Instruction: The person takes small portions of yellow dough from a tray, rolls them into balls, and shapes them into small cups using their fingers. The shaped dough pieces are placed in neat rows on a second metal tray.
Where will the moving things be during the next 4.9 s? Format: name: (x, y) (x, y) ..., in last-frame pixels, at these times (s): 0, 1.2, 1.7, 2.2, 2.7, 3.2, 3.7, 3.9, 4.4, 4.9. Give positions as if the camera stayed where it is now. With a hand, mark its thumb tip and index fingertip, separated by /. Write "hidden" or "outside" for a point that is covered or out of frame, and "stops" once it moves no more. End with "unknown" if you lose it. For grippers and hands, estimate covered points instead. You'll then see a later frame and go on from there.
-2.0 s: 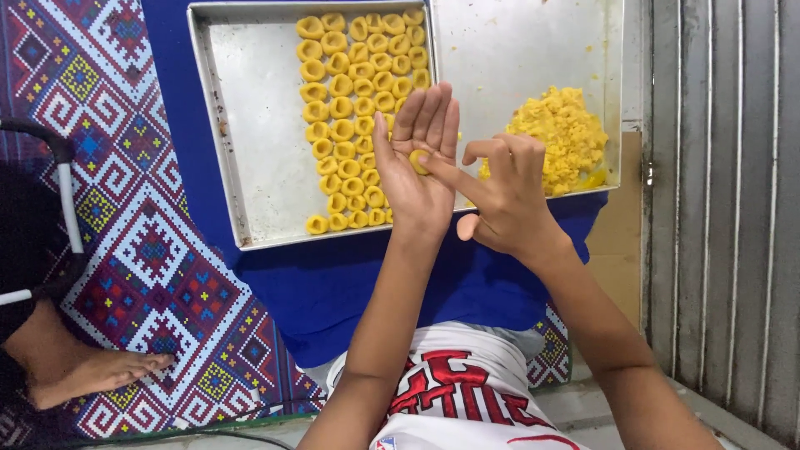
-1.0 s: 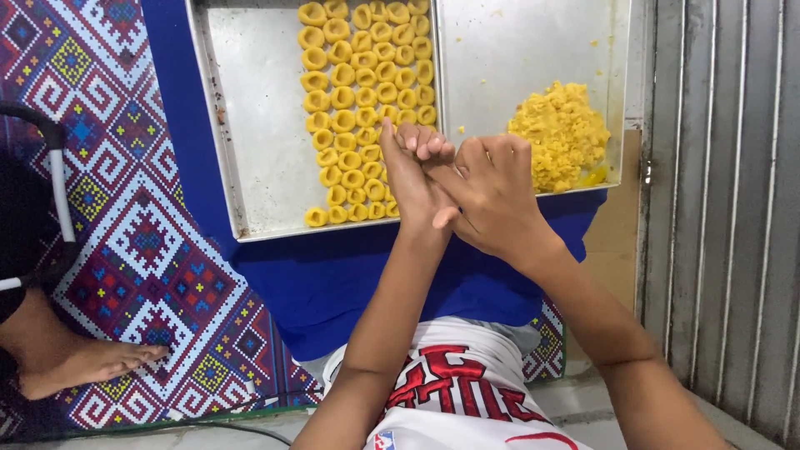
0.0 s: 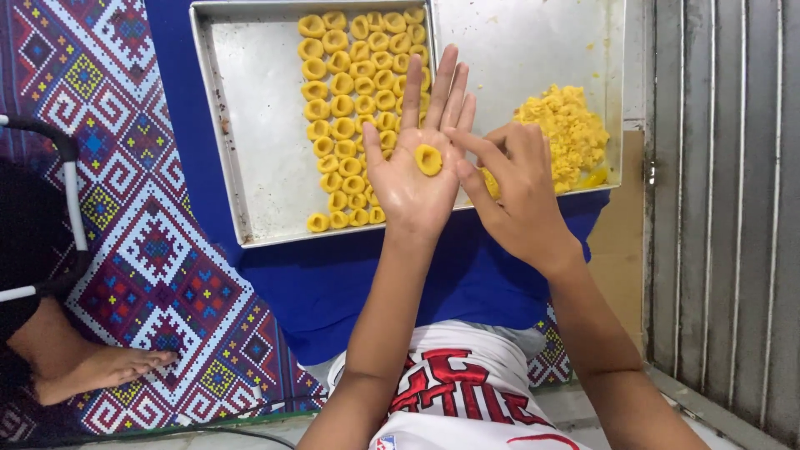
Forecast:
small yellow dough cup: (428, 159) (423, 163) (425, 159) (330, 200) (321, 203) (314, 205) stops
left hand: (362, 114)/(414, 57) (361, 132)/(405, 82) (380, 131)/(399, 91) (454, 138)/(465, 130) (477, 129)/(499, 115) (471, 125)/(492, 111) (467, 128)/(487, 114) (464, 129)/(484, 115) stops
right hand: (458, 163)/(448, 133) (425, 149)/(406, 152) (424, 150)/(412, 156) (317, 192)/(323, 199) (305, 204)/(309, 202) (329, 207)/(309, 201) (335, 204)/(309, 197) (332, 204)/(304, 201) (329, 205)/(306, 203) (322, 199)/(306, 196)

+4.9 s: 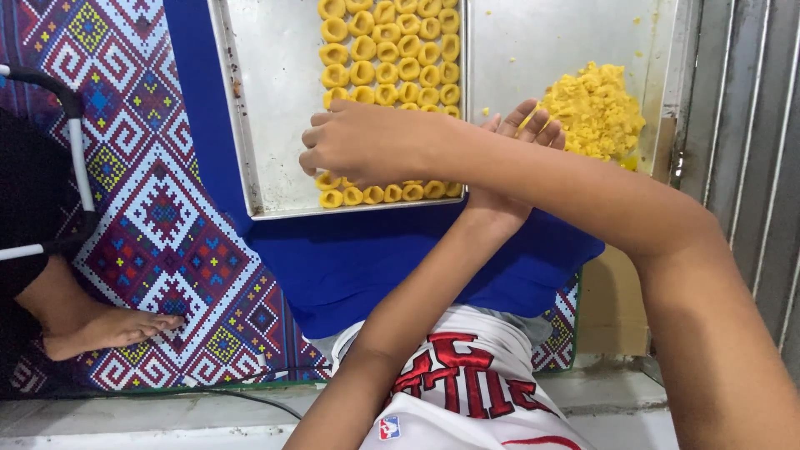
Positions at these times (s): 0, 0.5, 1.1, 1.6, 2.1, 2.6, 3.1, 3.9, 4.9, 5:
left hand: (488, 106)/(508, 92) (488, 96)/(506, 83) (488, 100)/(505, 87) (488, 104)/(503, 94) (489, 104)/(503, 94) (492, 101)/(505, 92) (485, 111)/(502, 104) (442, 94)/(467, 81) stops
right hand: (337, 174)/(320, 170) (329, 176)/(321, 173) (328, 174)/(327, 173) (324, 178)/(329, 173) (324, 179)/(332, 168) (331, 144)/(336, 151) (569, 105)/(551, 102) (619, 154)/(635, 114) (613, 132)/(623, 128) (612, 133)/(626, 120)

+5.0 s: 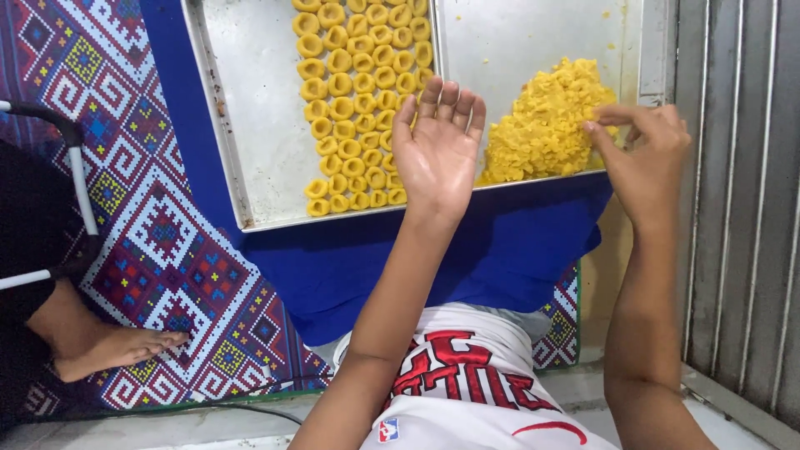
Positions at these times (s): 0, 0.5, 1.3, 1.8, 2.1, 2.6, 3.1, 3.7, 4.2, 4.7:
right hand: (586, 124)/(598, 112) (600, 138)/(606, 121) (595, 130)/(604, 123) (607, 133)/(609, 129) (605, 102)/(614, 86) (572, 63)/(570, 52) (563, 82)/(558, 76) (584, 73)/(578, 74) (574, 89)/(576, 82) (572, 92)/(576, 91)

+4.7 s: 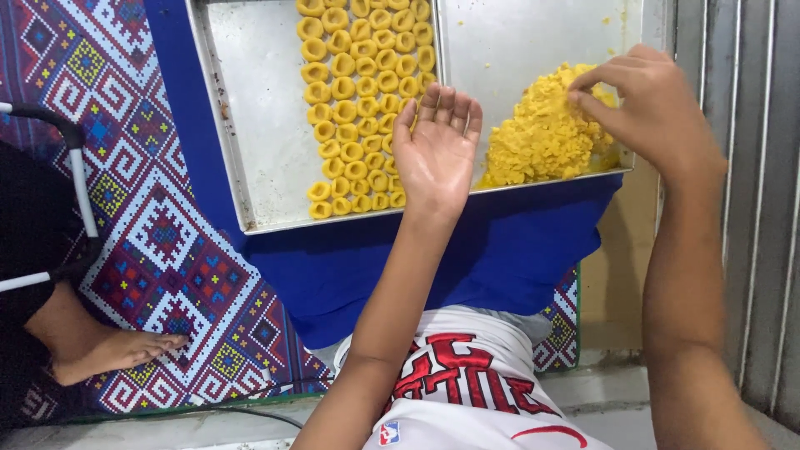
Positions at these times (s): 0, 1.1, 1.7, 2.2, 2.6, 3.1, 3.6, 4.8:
small rough lump of yellow dough: hidden (442, 129) (434, 122) (437, 113) (447, 114) (443, 116) (433, 118) (417, 117)
left hand: (415, 100)/(432, 88) (421, 86)/(436, 64) (413, 81)/(428, 57) (418, 70)/(434, 45) (432, 68)/(453, 44) (434, 62)/(472, 28) (394, 68)/(432, 47) (389, 74)/(407, 36)
right hand: (574, 96)/(578, 96) (578, 142)/(580, 129) (553, 156)/(557, 148) (559, 139)/(559, 134) (497, 127)/(501, 127) (440, 118)/(447, 112) (495, 122)/(489, 109) (589, 149)/(598, 127)

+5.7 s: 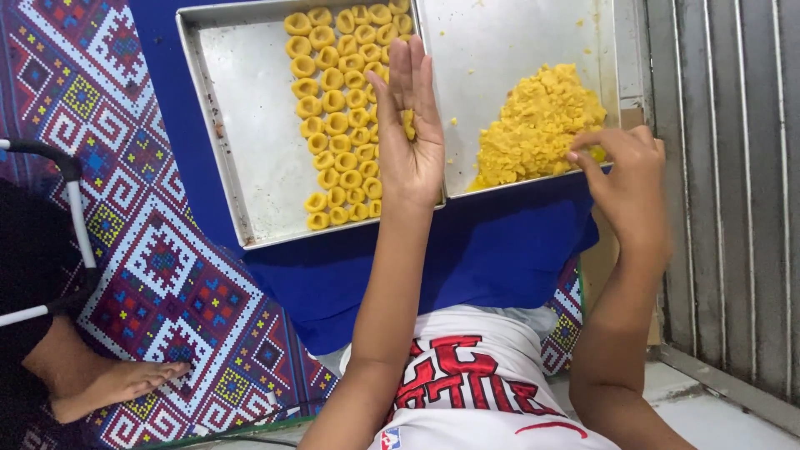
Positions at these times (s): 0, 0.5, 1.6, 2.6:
small rough lump of yellow dough: (409, 124) (407, 123) (452, 135) (448, 134)
left hand: (368, 81)/(397, 45) (383, 78)/(396, 44) (429, 80)/(464, 53) (413, 83)/(453, 53)
right hand: (570, 155)/(572, 150) (578, 149)/(578, 145) (467, 138)/(466, 131) (471, 133)/(476, 123)

